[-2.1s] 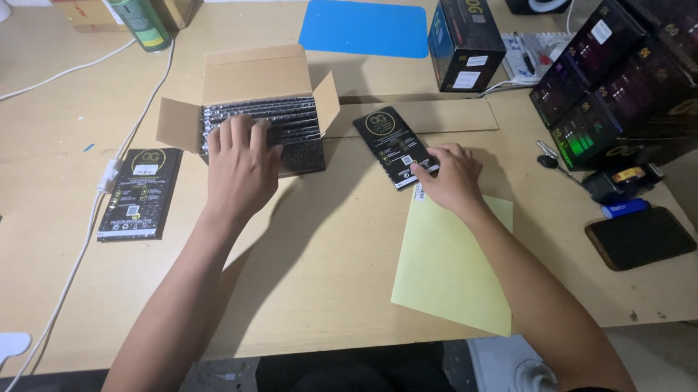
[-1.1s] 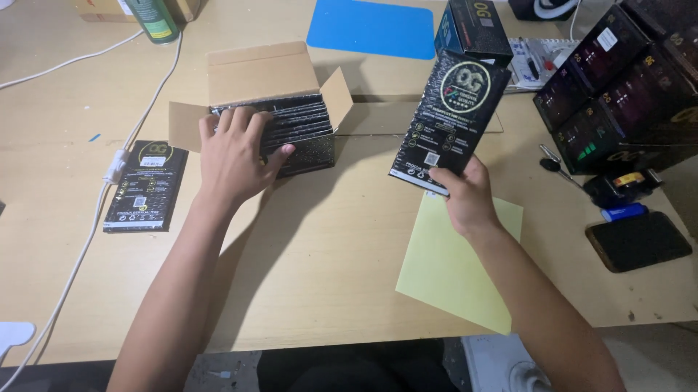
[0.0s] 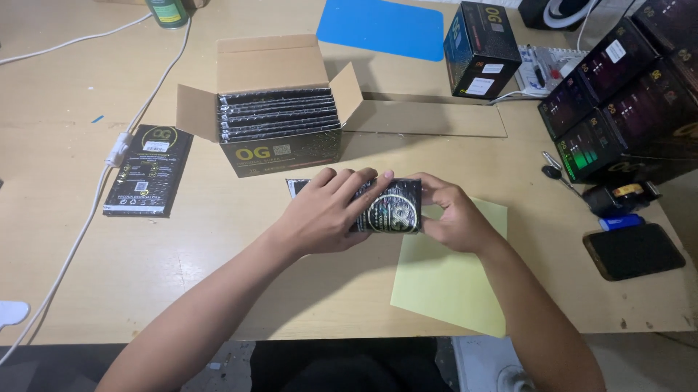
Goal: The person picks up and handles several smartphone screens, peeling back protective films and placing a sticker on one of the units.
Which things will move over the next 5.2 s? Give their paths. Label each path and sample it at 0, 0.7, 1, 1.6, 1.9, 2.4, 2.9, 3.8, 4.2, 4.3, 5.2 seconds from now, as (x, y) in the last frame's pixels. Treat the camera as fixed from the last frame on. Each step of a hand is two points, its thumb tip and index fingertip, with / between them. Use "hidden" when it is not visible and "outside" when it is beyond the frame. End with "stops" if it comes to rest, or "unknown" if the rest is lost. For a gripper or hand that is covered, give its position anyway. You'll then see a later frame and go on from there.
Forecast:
black OG screen sleeve: (358, 205) (325, 189) stops
phone screen with orange flex cable: hidden (426, 203) (387, 165) (414, 144) (402, 147) (400, 148) (397, 150) (437, 131) (465, 123) (461, 123) (412, 139)
left hand: (369, 229)/(391, 176) (388, 225)/(388, 218) (357, 191)/(365, 176) (400, 226)/(399, 223) (380, 219)/(389, 227) (382, 219)/(388, 228) (393, 228)/(391, 220) (376, 215)/(393, 203) (380, 224)/(386, 205) (381, 229)/(390, 221) (386, 236)/(393, 227)
right hand: (401, 220)/(392, 207) (456, 164)/(443, 181) (394, 214)/(395, 221) (405, 210)/(400, 217) (408, 203)/(400, 211) (405, 205)/(397, 212) (398, 209)/(391, 214) (426, 188)/(417, 188) (460, 162)/(451, 171) (456, 164)/(448, 172) (407, 188)/(400, 195)

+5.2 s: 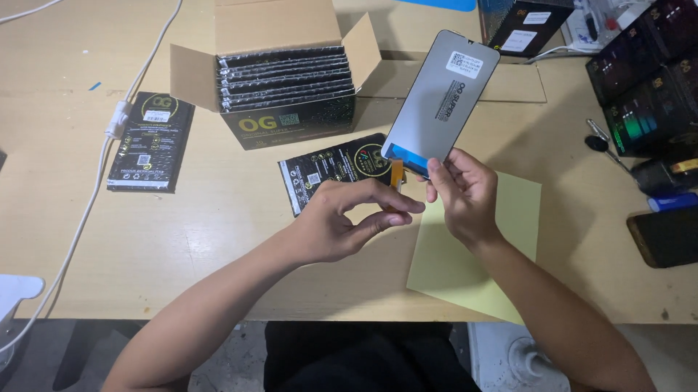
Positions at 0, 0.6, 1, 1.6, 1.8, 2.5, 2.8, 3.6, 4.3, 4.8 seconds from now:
phone screen with orange flex cable: (441, 105) (439, 106) (410, 128) (383, 174) (389, 160) (380, 124) (395, 129) (383, 87) (375, 117) (369, 135)
left hand: (407, 220)/(416, 211) (407, 223)/(416, 213) (398, 199)/(410, 202) (400, 200)/(399, 196) (401, 202)/(398, 195) (332, 130)/(329, 118) (359, 141)/(361, 130) (349, 149)/(345, 139) (322, 172)/(334, 143) (313, 181)/(323, 156)
right hand: (431, 162)/(422, 169) (433, 165)/(424, 172) (423, 177)/(412, 188) (413, 187)/(393, 211) (415, 186)/(395, 201) (451, 149)/(446, 139) (468, 135)/(474, 134) (407, 243)/(401, 239) (464, 195)/(463, 189) (447, 222)/(445, 221)

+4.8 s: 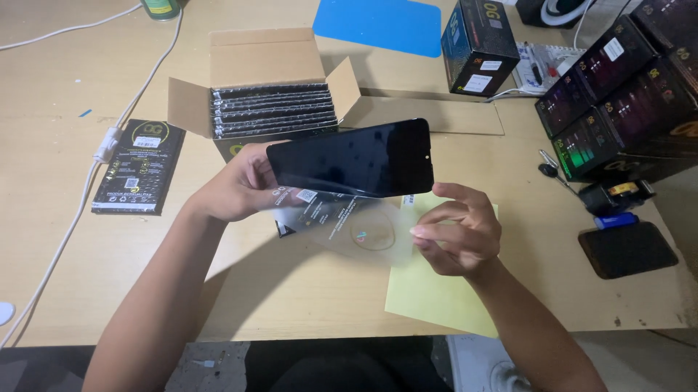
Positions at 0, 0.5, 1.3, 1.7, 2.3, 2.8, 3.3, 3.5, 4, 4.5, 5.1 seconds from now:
phone screen with orange flex cable: (351, 159) (351, 155) (365, 202) (367, 197) (370, 188) (367, 164) (374, 155) (376, 149) (378, 150) (382, 158) (392, 161)
left hand: (301, 200)/(311, 177) (304, 197)/(314, 168) (323, 193)/(343, 191) (313, 173)/(335, 178) (326, 175)/(335, 191) (321, 160)/(336, 167) (334, 158)/(362, 149) (337, 163)/(364, 150) (338, 171)/(363, 156) (336, 171)/(363, 160) (340, 174)/(368, 161)
right hand: (421, 235)/(420, 235) (416, 231)/(416, 231) (437, 175)/(430, 178) (444, 181)/(437, 188) (448, 174)/(445, 183) (450, 155)/(444, 160) (364, 223)/(356, 190) (356, 228)/(348, 194) (377, 200)/(366, 171) (423, 170)/(416, 141) (434, 158)/(418, 158)

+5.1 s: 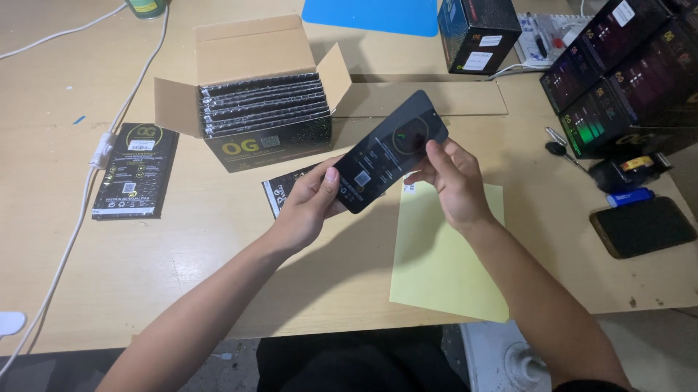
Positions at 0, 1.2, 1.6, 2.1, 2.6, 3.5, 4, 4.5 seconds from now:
phone screen with orange flex cable: (388, 151) (368, 153) (369, 152) (372, 157) (371, 158) (368, 160) (368, 156) (370, 153)
left hand: (334, 168)/(363, 153) (354, 185)/(357, 171) (357, 184)/(361, 171) (358, 188)/(362, 174) (356, 186)/(359, 174) (345, 190)/(344, 185) (348, 187)/(349, 177) (356, 182)/(357, 171)
right hand: (433, 146)/(416, 146) (406, 212)/(414, 207) (447, 154)/(448, 155) (447, 141)/(444, 151) (439, 135)/(435, 136) (436, 145)/(432, 142) (439, 146)/(440, 144) (448, 142)/(451, 145)

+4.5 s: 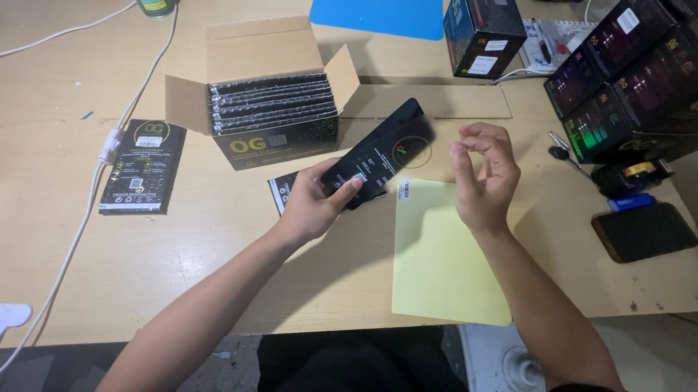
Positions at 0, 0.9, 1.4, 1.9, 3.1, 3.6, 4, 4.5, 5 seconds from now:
phone screen with orange flex cable: (377, 152) (379, 154) (380, 147) (388, 155) (376, 200) (375, 212) (376, 208) (372, 188) (372, 190)
left hand: (363, 181)/(364, 171) (362, 180)/(366, 170) (357, 173)/(369, 155) (361, 179)/(372, 160) (365, 189)/(366, 212) (366, 191)/(375, 207) (375, 202)/(379, 214) (372, 184)/(380, 190) (361, 183)/(371, 190)
right hand: (455, 143)/(459, 146) (464, 134)/(463, 141) (371, 203)/(359, 176) (470, 143)/(443, 107) (388, 188)/(385, 178) (385, 198)/(379, 190) (389, 190)/(384, 189) (373, 206)/(371, 196) (414, 177)/(377, 199)

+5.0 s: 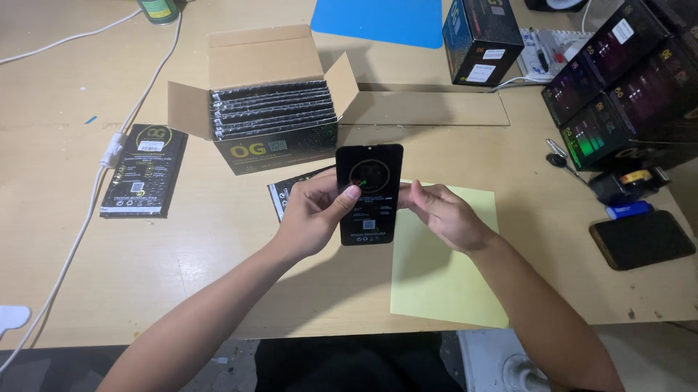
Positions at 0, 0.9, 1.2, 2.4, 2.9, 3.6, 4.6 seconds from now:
phone screen with orange flex cable: (369, 195) (368, 214) (369, 234) (373, 197) stops
left hand: (358, 188)/(368, 195) (369, 193)/(380, 204) (380, 217)/(402, 215) (377, 209)/(384, 202) (380, 209)/(386, 205) (380, 205)/(383, 205) (373, 204)/(380, 201)
right hand: (410, 183)/(374, 205) (414, 187)/(405, 147) (413, 196)/(417, 188) (411, 187)/(414, 191) stops

